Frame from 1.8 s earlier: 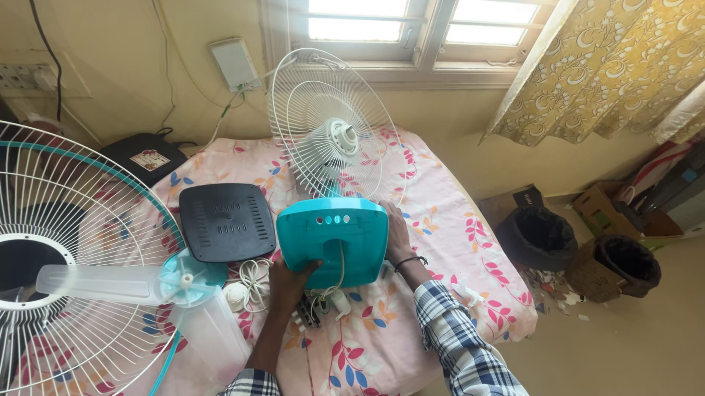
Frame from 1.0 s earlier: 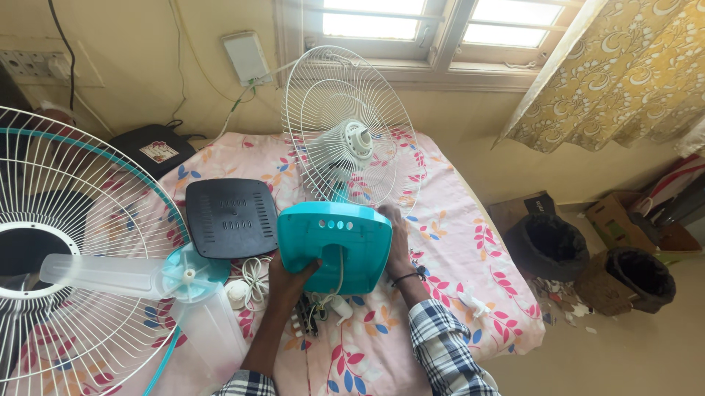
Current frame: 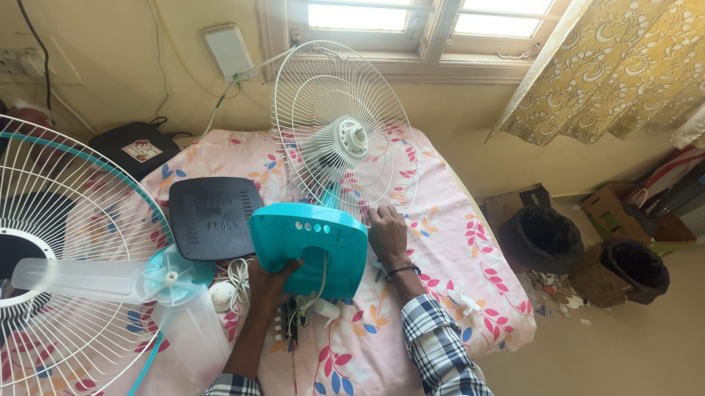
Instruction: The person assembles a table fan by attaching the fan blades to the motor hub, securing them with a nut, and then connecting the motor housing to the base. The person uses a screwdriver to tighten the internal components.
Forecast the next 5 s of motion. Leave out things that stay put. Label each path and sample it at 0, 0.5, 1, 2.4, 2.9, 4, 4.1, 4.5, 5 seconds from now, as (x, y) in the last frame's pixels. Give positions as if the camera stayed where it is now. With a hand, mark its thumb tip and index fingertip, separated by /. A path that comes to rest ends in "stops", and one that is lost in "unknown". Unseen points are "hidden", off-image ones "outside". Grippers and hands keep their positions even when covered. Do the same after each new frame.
teal table fan body with white rear grille: (331, 185) (333, 184) (342, 188) (347, 198) (346, 202) (348, 193) (346, 193) (342, 193) (334, 189)
left hand: (300, 261)/(289, 249) (297, 258)/(280, 240) (299, 258)/(278, 241) (289, 258)/(269, 242) (287, 288)/(265, 264) (343, 273)/(300, 234) (331, 272)/(293, 230) (320, 266)/(279, 228) (314, 267)/(276, 232)
right hand: (372, 218)/(371, 216) (375, 223)/(366, 195) (377, 222)/(359, 206) (368, 235)/(367, 235) (388, 257)/(384, 246) (420, 218)/(415, 224) (417, 218)/(412, 224) (407, 218)/(398, 215) (399, 218)/(404, 194)

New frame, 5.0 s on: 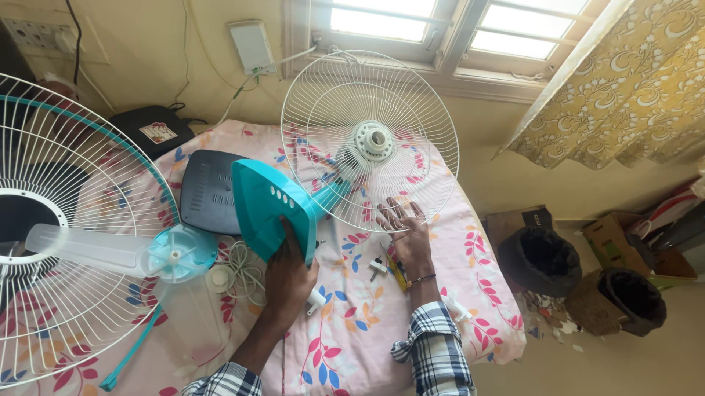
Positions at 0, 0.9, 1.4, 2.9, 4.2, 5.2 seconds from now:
teal table fan body with white rear grille: (342, 184) (363, 183) (361, 177) (360, 190) (365, 186) (357, 183)
left hand: (313, 257)/(280, 218) (326, 251)/(295, 208) (336, 250)/(301, 201) (288, 310)/(281, 285) (327, 257)/(291, 219) (311, 224)/(289, 186)
right hand: (401, 220)/(410, 197) (427, 219)/(442, 194) (418, 208)/(429, 189) (369, 295)/(368, 282) (385, 245)/(383, 245) (369, 250)/(366, 250)

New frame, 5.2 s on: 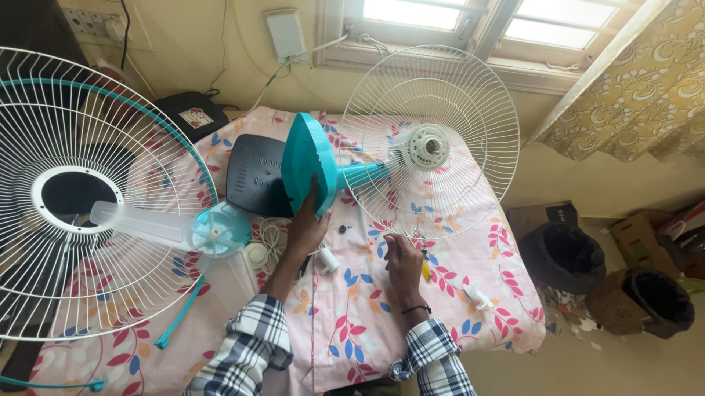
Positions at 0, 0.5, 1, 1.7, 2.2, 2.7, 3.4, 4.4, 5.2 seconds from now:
black plastic base cover: (266, 176) (266, 176) (266, 176) (266, 176) (266, 176) (256, 172) (258, 176) (240, 148) (240, 163)
left hand: (333, 210)/(312, 172) (327, 217)/(308, 184) (312, 288)/(282, 255) (325, 241)/(297, 210) (327, 209)/(298, 187) (276, 207)/(269, 198) (255, 201)/(256, 206) (250, 167)/(250, 162) (286, 192)/(284, 182)
right hand: (389, 237)/(385, 237) (383, 238)/(380, 242) (388, 245)/(382, 228) (437, 224)/(465, 222) (457, 218)/(472, 223) (449, 225)/(462, 221) (439, 221)/(457, 222) (441, 225)/(462, 217) (441, 216)/(458, 211)

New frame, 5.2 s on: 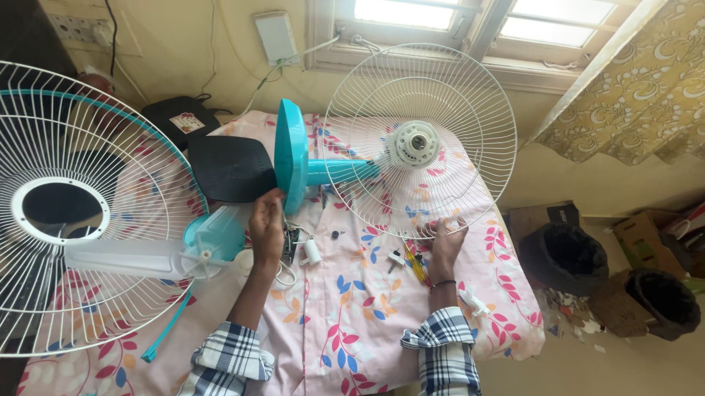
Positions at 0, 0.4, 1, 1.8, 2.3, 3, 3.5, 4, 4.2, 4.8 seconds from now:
teal table fan body with white rear grille: (370, 169) (371, 167) (372, 165) (342, 195) (334, 207) (334, 209) (333, 209) (331, 200) stops
left hand: (278, 201)/(276, 191) (314, 186)/(297, 174) (311, 181)/(297, 161) (253, 207)/(242, 193) (253, 211)/(241, 197) (244, 229)/(197, 207) (308, 283)/(295, 258) (308, 275)/(296, 252) (305, 280)/(295, 258) (243, 294)/(230, 283)
right hand: (439, 221)/(456, 216) (448, 216)/(453, 212) (437, 221)/(460, 193) (424, 274)/(452, 240) (414, 282)/(438, 248) (412, 279)/(427, 257) (406, 276)/(418, 260) (387, 273)/(387, 269) (397, 284)/(403, 277) (369, 314)/(377, 335)

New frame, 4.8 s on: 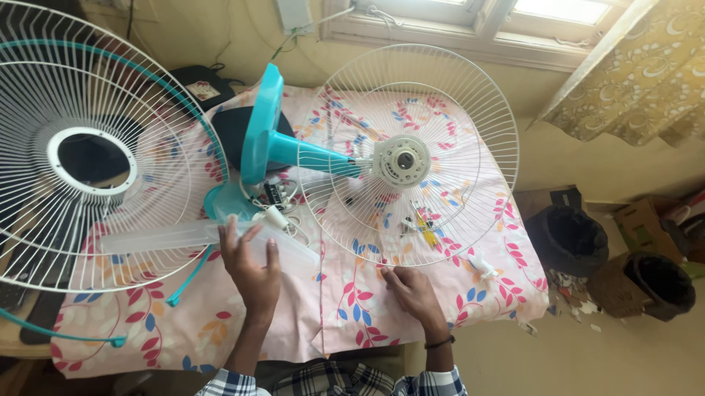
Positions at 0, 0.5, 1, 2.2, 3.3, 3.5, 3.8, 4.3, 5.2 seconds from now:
translucent three-blade fan propeller: (231, 225) (232, 222) (236, 212) (342, 189) (412, 176) (408, 177) (402, 184) (428, 175) (415, 180)
left hand: (271, 243)/(260, 231) (240, 246)/(225, 242) (230, 217)/(219, 213) (329, 214)/(349, 199) (313, 187)/(299, 165) (318, 185)/(307, 164) (331, 189)/(322, 169) (375, 195)/(374, 180) (392, 171)/(400, 149)
right hand: (385, 268)/(391, 289) (331, 247)/(333, 253) (287, 250)/(297, 228) (388, 224)/(365, 216) (429, 197)/(435, 175) (421, 198)/(427, 177) (380, 197)/(429, 172) (409, 189)/(455, 157) (398, 195)/(439, 160)

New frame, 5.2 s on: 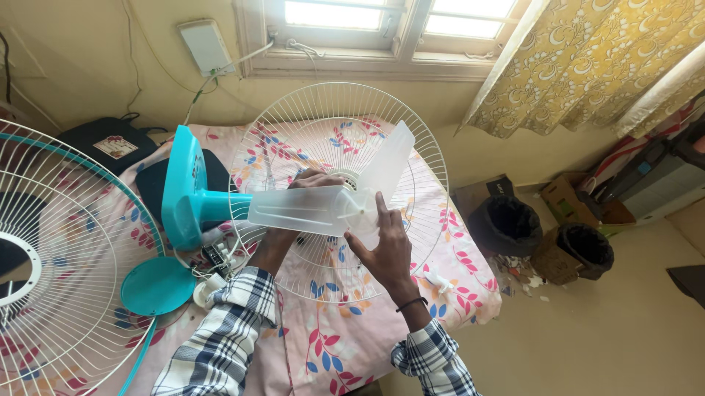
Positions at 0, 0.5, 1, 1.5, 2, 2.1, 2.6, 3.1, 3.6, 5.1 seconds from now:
translucent three-blade fan propeller: (361, 211) (363, 233) (359, 224) (344, 201) (345, 202) (345, 202) (345, 200) (343, 197) (345, 194) (336, 196)
left hand: (337, 208)/(340, 185) (346, 208)/(338, 190) (347, 209)/(345, 194) (330, 213)/(334, 185) (333, 215)/(337, 194) (333, 215)/(338, 195) (334, 219)/(334, 204) (338, 229)/(334, 219) (331, 237)/(326, 213) (347, 207)/(348, 190)
right hand: (346, 234)/(381, 192) (350, 257)/(383, 213) (346, 249)/(379, 205) (333, 228)/(361, 193) (334, 228)/(362, 192) (334, 228)/(362, 192) (340, 226)/(361, 189) (341, 223)/(360, 189) (342, 221)/(362, 189) (338, 225)/(360, 196)

